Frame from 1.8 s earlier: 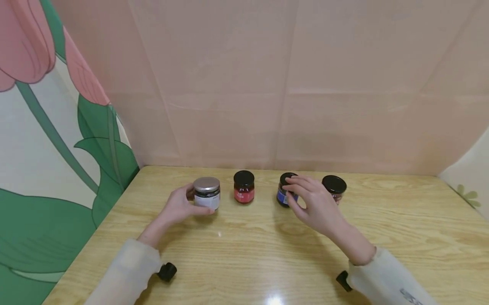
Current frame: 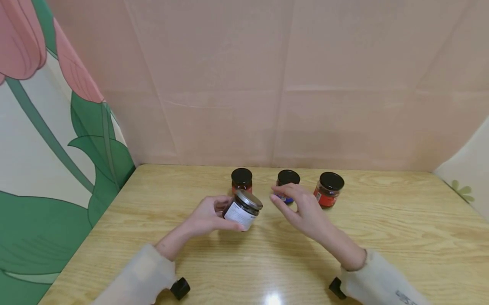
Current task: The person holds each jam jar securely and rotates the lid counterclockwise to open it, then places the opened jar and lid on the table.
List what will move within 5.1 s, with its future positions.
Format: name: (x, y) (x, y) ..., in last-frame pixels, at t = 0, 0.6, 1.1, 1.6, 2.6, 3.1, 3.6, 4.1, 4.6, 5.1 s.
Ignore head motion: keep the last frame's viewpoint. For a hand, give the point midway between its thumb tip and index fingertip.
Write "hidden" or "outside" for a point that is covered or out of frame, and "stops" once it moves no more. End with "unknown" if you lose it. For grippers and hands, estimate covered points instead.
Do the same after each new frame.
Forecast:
jam jar with white label: (242, 213) (248, 216) (254, 217) (257, 219) (257, 222) (258, 226) (261, 223) stops
silver jar lid: (249, 200) (256, 204) (261, 204) (264, 206) (266, 207) (266, 211) (270, 209) (271, 206) stops
left hand: (251, 214) (259, 217) (264, 220) (268, 223) (267, 225) (267, 225) (271, 225) (274, 223) (274, 220) (271, 220)
right hand: (281, 195) (273, 205) (273, 206) (275, 207) (275, 211) (273, 212) (271, 208) (275, 207) (277, 205) (273, 204)

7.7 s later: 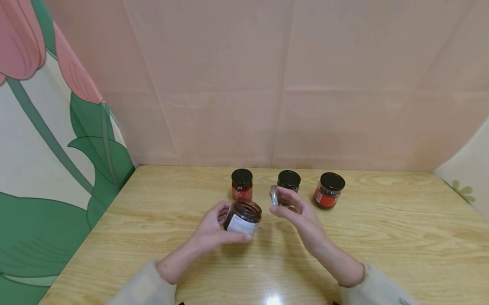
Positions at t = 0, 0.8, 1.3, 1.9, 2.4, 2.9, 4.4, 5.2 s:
jam jar with white label: (243, 220) (231, 216) (226, 214) (222, 212) (218, 208) (214, 207) (207, 198) (207, 195)
silver jar lid: (274, 198) (273, 203) (268, 208) (263, 212) (260, 214) (257, 218) (230, 231) (221, 228)
left hand: (253, 223) (241, 219) (237, 216) (232, 215) (228, 210) (224, 207) (215, 200) (215, 195)
right hand: (282, 199) (279, 204) (276, 204) (270, 210) (269, 214) (266, 219) (239, 231) (230, 228)

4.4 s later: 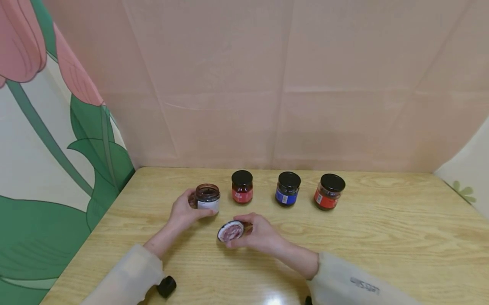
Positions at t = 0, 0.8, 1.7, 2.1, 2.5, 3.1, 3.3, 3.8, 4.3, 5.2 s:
silver jar lid: (231, 232) (222, 229) (217, 228) (213, 229) (210, 230) (209, 230) (209, 230) (210, 230) (215, 234) (215, 234)
left hand: (215, 201) (215, 196) (216, 195) (216, 195) (215, 196) (215, 197) (215, 196) (215, 195) (214, 189) (230, 186)
right hand: (240, 233) (231, 230) (226, 235) (224, 234) (221, 235) (219, 234) (219, 234) (219, 233) (232, 232) (257, 222)

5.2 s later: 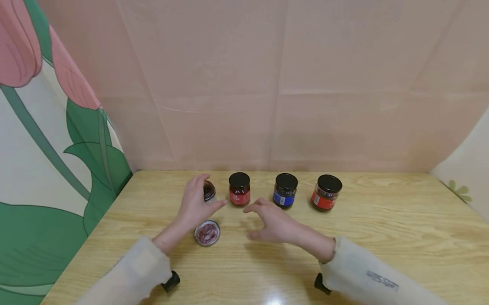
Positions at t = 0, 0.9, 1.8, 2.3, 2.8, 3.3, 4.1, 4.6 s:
jam jar with pink label: (240, 194) (240, 194) (240, 192) (240, 192) (240, 195) (240, 197) (246, 202) (246, 205)
black lid of pink-label jar: (239, 180) (239, 180) (239, 179) (239, 179) (239, 182) (240, 183) (249, 187) (251, 190)
left hand: (227, 188) (246, 186) (250, 189) (250, 196) (250, 196) (251, 200) (255, 207) (256, 211)
right hand: (255, 224) (266, 204) (271, 204) (269, 205) (270, 205) (266, 196) (270, 194) (267, 192)

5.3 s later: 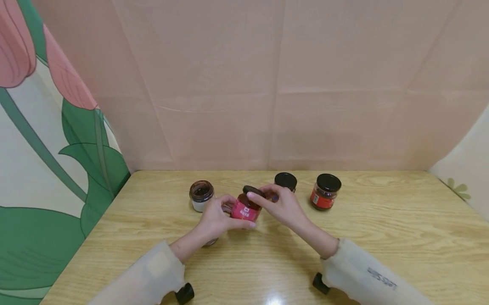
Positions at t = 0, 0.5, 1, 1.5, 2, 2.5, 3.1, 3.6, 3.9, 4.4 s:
black lid of pink-label jar: (254, 192) (257, 194) (257, 196) (259, 195) (259, 195) (258, 198) (260, 198) (260, 199) (261, 196) (266, 191)

